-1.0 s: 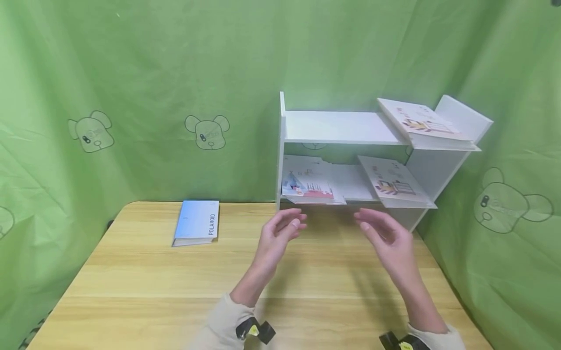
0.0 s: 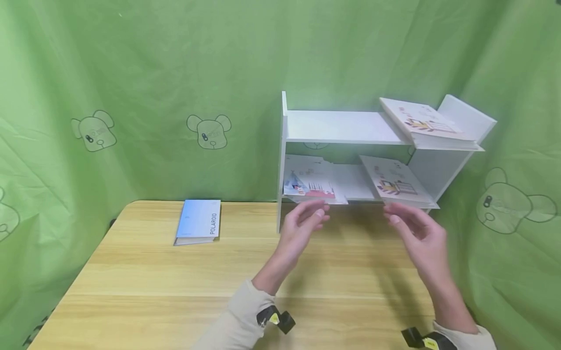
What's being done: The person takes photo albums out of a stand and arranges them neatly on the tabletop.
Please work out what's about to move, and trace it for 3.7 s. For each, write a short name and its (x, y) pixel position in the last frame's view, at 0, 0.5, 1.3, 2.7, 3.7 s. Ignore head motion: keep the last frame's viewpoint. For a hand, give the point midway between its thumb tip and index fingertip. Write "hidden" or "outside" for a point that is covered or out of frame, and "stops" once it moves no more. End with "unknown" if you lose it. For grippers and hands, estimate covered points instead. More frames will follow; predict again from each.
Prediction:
left hand: (337, 205) (349, 199) (369, 185) (393, 166) (408, 147)
right hand: (403, 212) (413, 207) (428, 195) (454, 175) (485, 159)

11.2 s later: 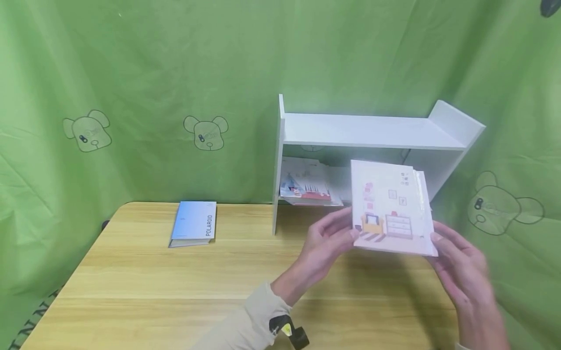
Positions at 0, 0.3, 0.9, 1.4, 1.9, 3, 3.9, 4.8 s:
white photo album with room illustration: (392, 207) (387, 211) (380, 216) (370, 220) (361, 224) (337, 232) (315, 238) (289, 241)
left hand: (366, 221) (362, 224) (356, 229) (348, 231) (338, 235) (316, 244) (296, 249) (271, 253)
right hand: (444, 230) (440, 233) (431, 238) (422, 241) (411, 246) (385, 251) (363, 255) (335, 255)

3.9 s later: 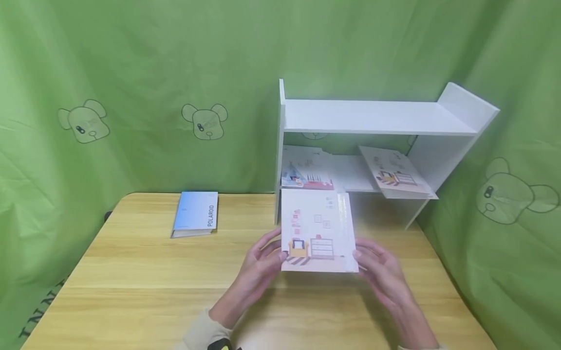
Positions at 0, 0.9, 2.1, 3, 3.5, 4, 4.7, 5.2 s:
white photo album with room illustration: (317, 229) (291, 232) (263, 234) (244, 227) (245, 215) stops
left hand: (298, 241) (273, 245) (245, 247) (227, 239) (228, 229) (231, 221) stops
right hand: (367, 247) (337, 247) (310, 247) (291, 239) (290, 229) (288, 226) stops

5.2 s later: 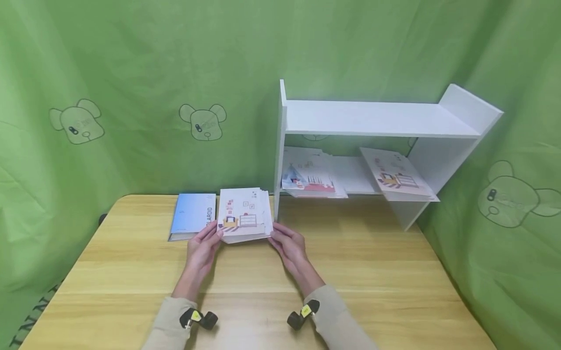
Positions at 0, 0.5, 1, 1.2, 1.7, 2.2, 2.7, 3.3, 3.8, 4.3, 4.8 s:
left hand: (234, 225) (234, 225) (234, 225) (233, 226) (231, 227) (230, 230) (225, 227) (231, 221) (237, 219) (245, 218) (252, 215)
right hand: (286, 228) (284, 228) (284, 232) (284, 233) (282, 235) (281, 234) (283, 232) (290, 227) (295, 225) (302, 224) (314, 221)

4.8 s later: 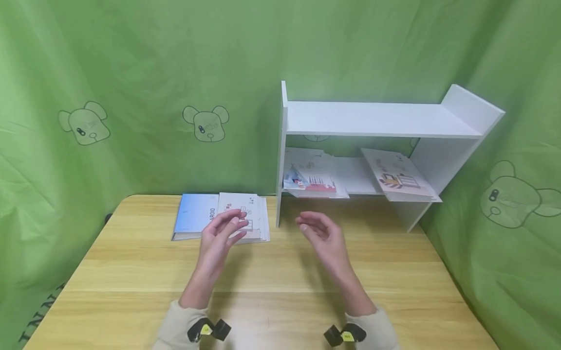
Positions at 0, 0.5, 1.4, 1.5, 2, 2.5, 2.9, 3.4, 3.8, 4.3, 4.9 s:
left hand: (254, 214) (262, 210) (275, 203) (277, 202) (283, 197) (289, 193) (293, 191) (297, 188) stops
right hand: (315, 221) (328, 217) (342, 210) (344, 209) (354, 206) (360, 203) (365, 199) (364, 196) stops

